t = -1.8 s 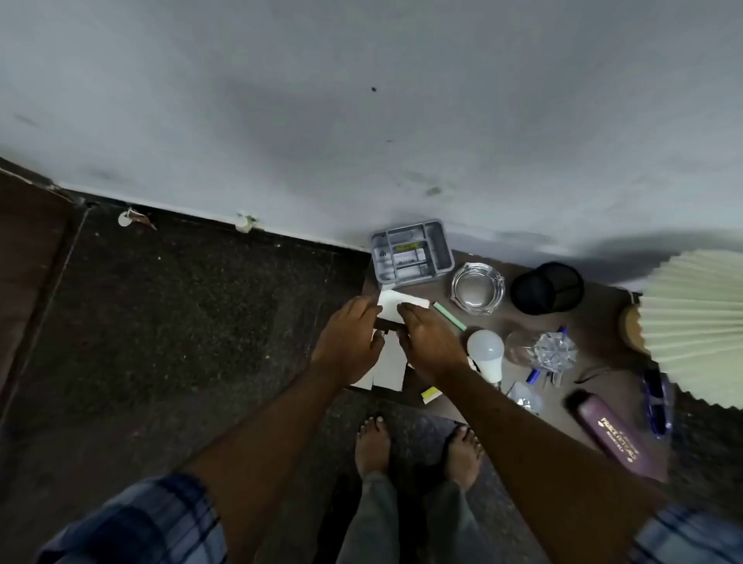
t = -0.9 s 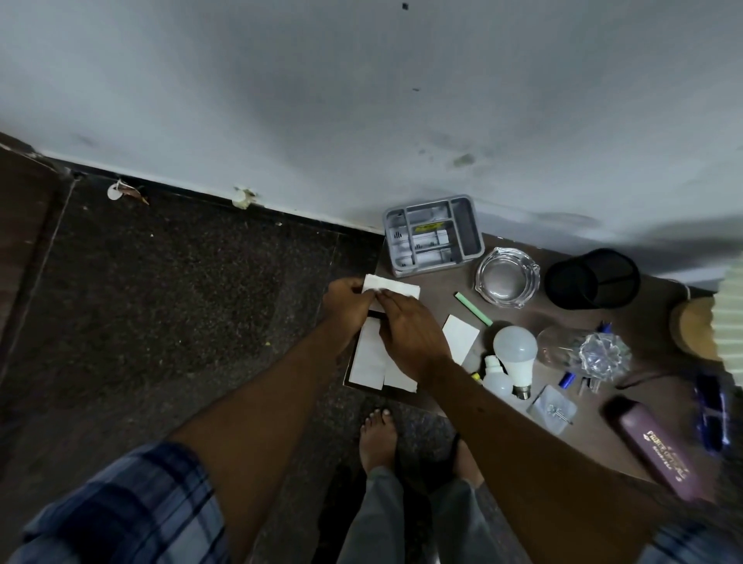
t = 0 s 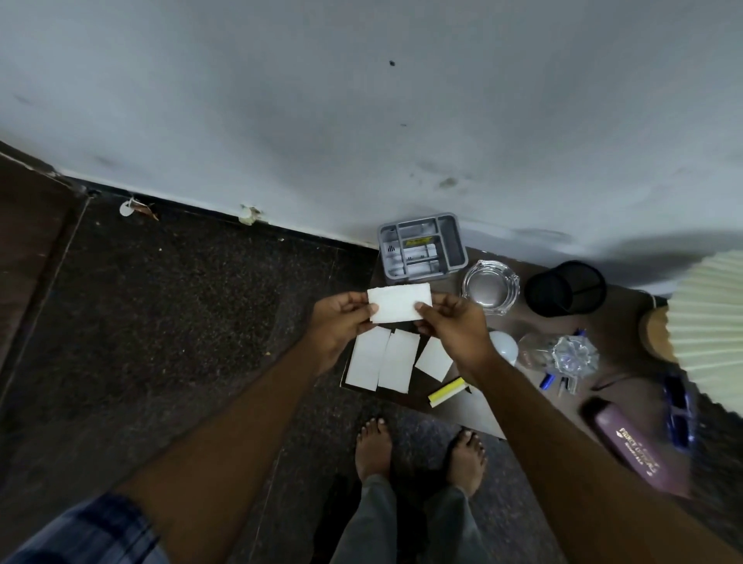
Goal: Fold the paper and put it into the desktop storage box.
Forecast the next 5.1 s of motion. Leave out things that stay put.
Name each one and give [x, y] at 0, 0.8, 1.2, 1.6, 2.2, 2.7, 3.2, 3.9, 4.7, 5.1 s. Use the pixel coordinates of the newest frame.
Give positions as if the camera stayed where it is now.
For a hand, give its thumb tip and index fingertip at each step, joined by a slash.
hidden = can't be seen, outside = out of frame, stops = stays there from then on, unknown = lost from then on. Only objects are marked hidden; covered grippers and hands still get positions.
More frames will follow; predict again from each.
folded white paper: [399, 303] [424, 208] [426, 217] [417, 221] stops
folded white paper: [367, 358] [367, 358] [367, 358] [367, 358] [367, 358] [367, 358] [367, 358] [355, 350] [368, 343] [406, 313]
left hand: [376, 311]/[377, 303] [404, 265]/[400, 248] [393, 273]/[389, 255] [378, 280]/[375, 267] [364, 321]/[366, 312] [363, 339]/[365, 331] [356, 355]/[349, 344] [352, 346]/[350, 340] [362, 340]/[358, 334] [397, 311]/[393, 303]
right hand: [420, 306]/[420, 300] [451, 199]/[445, 197] [448, 207]/[443, 203] [434, 210]/[430, 208] [424, 226]/[420, 207] [421, 268]/[426, 254] [381, 354]/[388, 335] [358, 358]/[371, 329] [383, 332]/[384, 303] [425, 289]/[424, 285]

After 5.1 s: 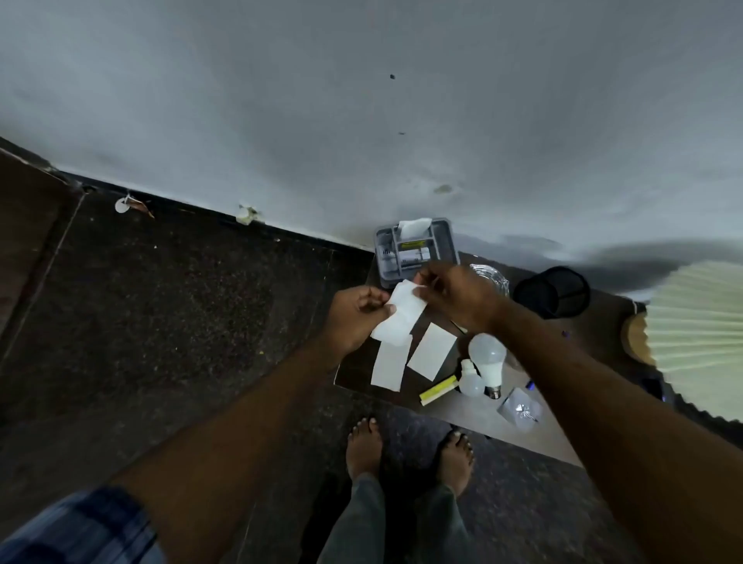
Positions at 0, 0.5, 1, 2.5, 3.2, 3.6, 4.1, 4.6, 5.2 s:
folded white paper: [399, 313] [424, 264] [420, 222] [410, 237] stops
folded white paper: [391, 363] [391, 363] [391, 363] [391, 363] [391, 363] [391, 363] [379, 354] [354, 339] [353, 335]
left hand: [391, 311]/[387, 303] [412, 266]/[405, 259] [396, 277]/[392, 267] [369, 328]/[366, 321] [372, 329]/[370, 320] [358, 342]/[359, 335] [353, 344]/[353, 334] [346, 343]/[344, 336] [347, 333]/[345, 334]
right hand: [418, 290]/[417, 286] [434, 245]/[435, 239] [436, 212]/[435, 204] [413, 242]/[407, 225] [410, 267]/[415, 252] [395, 346]/[403, 326] [377, 361]/[387, 329] [348, 346]/[360, 316] [357, 335]/[369, 313]

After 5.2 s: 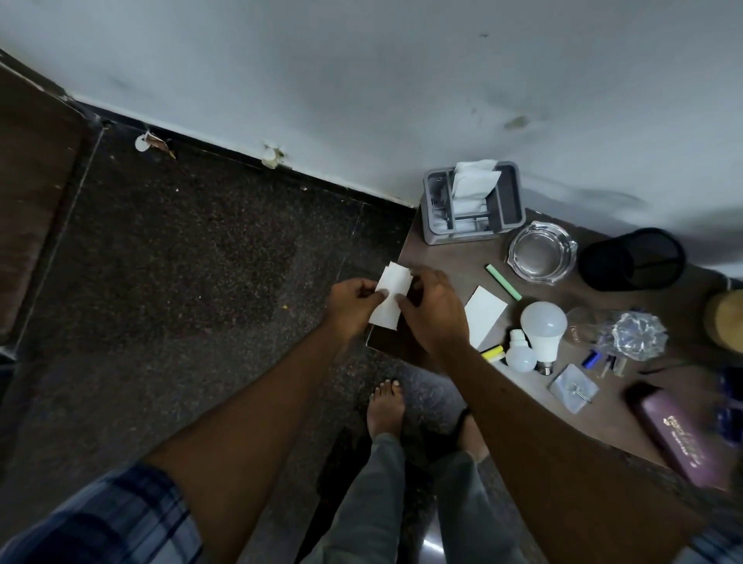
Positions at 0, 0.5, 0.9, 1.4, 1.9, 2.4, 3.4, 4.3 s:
folded white paper: [391, 295] [450, 275] [485, 207] [536, 156] [543, 163] [528, 167] [516, 188] [516, 188]
folded white paper: [482, 315] [482, 315] [482, 315] [482, 315] [482, 315] [482, 315] [473, 317] [395, 297]
left hand: [384, 293]/[381, 293] [438, 276]/[435, 273] [472, 210]/[469, 204] [495, 186]/[491, 163] [508, 195]/[513, 173] [505, 202]/[507, 179] [444, 311]/[446, 292] [390, 302]/[384, 289]
right hand: [397, 295]/[411, 271] [462, 271]/[471, 241] [510, 195]/[510, 188] [563, 142]/[563, 133] [570, 151]/[571, 142] [537, 174]/[544, 167] [479, 323]/[481, 294] [401, 312]/[399, 283]

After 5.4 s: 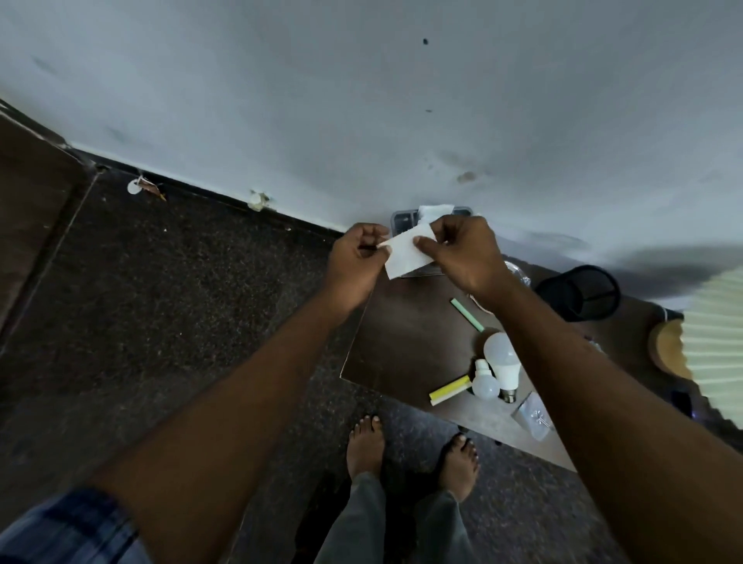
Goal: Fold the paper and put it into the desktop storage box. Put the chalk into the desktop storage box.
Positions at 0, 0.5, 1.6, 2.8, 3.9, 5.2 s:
folded white paper: [409, 251] [416, 233] [400, 234] stops
green chalk stick: [467, 315] [467, 315] hidden [459, 307] [438, 244] [420, 260]
left hand: [385, 249]/[385, 236] [388, 259]/[390, 238] [435, 281]/[444, 261] [454, 322]/[457, 298] [415, 297]/[414, 288] [422, 374]/[428, 368]
right hand: [419, 241]/[428, 249] [427, 221]/[434, 212] [451, 262]/[464, 244] [481, 321]/[474, 318] [439, 245]/[444, 236] [449, 405]/[446, 395]

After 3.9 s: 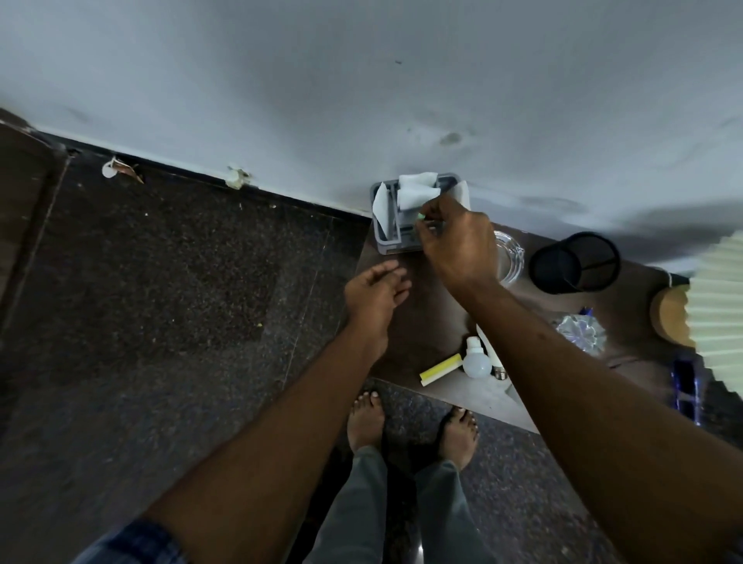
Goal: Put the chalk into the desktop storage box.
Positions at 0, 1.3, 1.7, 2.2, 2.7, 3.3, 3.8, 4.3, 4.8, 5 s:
green chalk stick: [420, 217] [403, 240] stops
yellow chalk stick: [440, 366] [432, 374] [426, 365] [418, 342] [417, 278] [430, 221] [410, 240] stops
white chalk stick: [442, 373] [442, 373] [442, 373] [442, 373] [442, 373] [442, 373] [442, 373] [429, 361] [428, 354] [430, 338]
left hand: [399, 276]/[398, 266] [411, 355]/[417, 349] [408, 356]/[418, 353] [409, 347]/[414, 343] [402, 289]/[404, 279] [410, 266]/[411, 258] [405, 320]/[408, 311] [420, 370]/[416, 351] [415, 358]/[415, 353] [412, 346]/[410, 342]
right hand: [420, 219]/[426, 208] [439, 386]/[436, 375] [428, 366]/[434, 363] [432, 343]/[432, 339] [439, 282]/[436, 274] [434, 215]/[438, 207] [423, 282]/[424, 279] [448, 363]/[443, 351] [453, 355]/[456, 350] [446, 333]/[451, 325]

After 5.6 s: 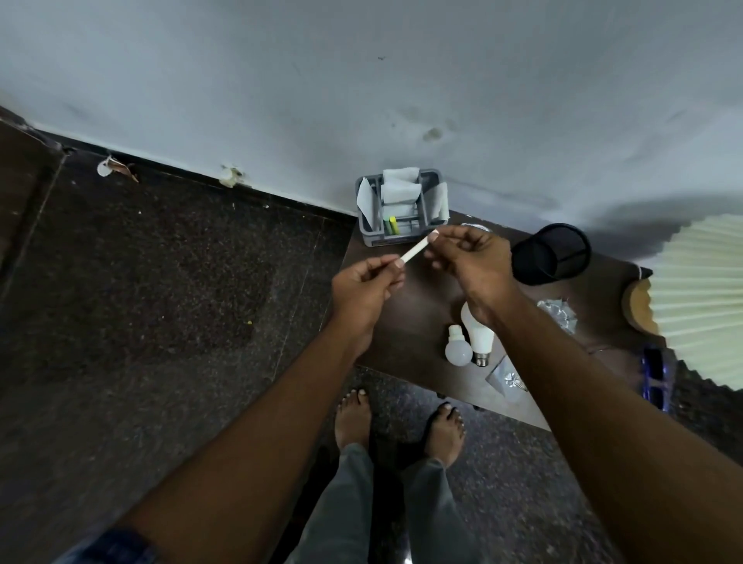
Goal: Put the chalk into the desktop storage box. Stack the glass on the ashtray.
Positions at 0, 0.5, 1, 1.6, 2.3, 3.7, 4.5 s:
white chalk stick: [417, 249] [415, 215] [413, 232] stops
grey desktop storage box: [402, 208] [402, 208] [402, 208] [403, 216] [403, 218] [420, 220] [420, 220]
clear drinking glass: [555, 316] [555, 316] [555, 316] [555, 316] [555, 316] [577, 327] [561, 305]
left hand: [400, 267]/[398, 261] [387, 258]/[381, 247] [384, 252]/[361, 227] [385, 250]/[371, 220] [378, 264]/[355, 237] [558, 293]/[574, 311] [550, 280]/[543, 282]
right hand: [434, 240]/[435, 236] [420, 205]/[419, 199] [428, 223]/[450, 201] [418, 248]/[433, 228] [428, 256]/[442, 243] [583, 292]/[549, 307] [557, 314]/[567, 285]

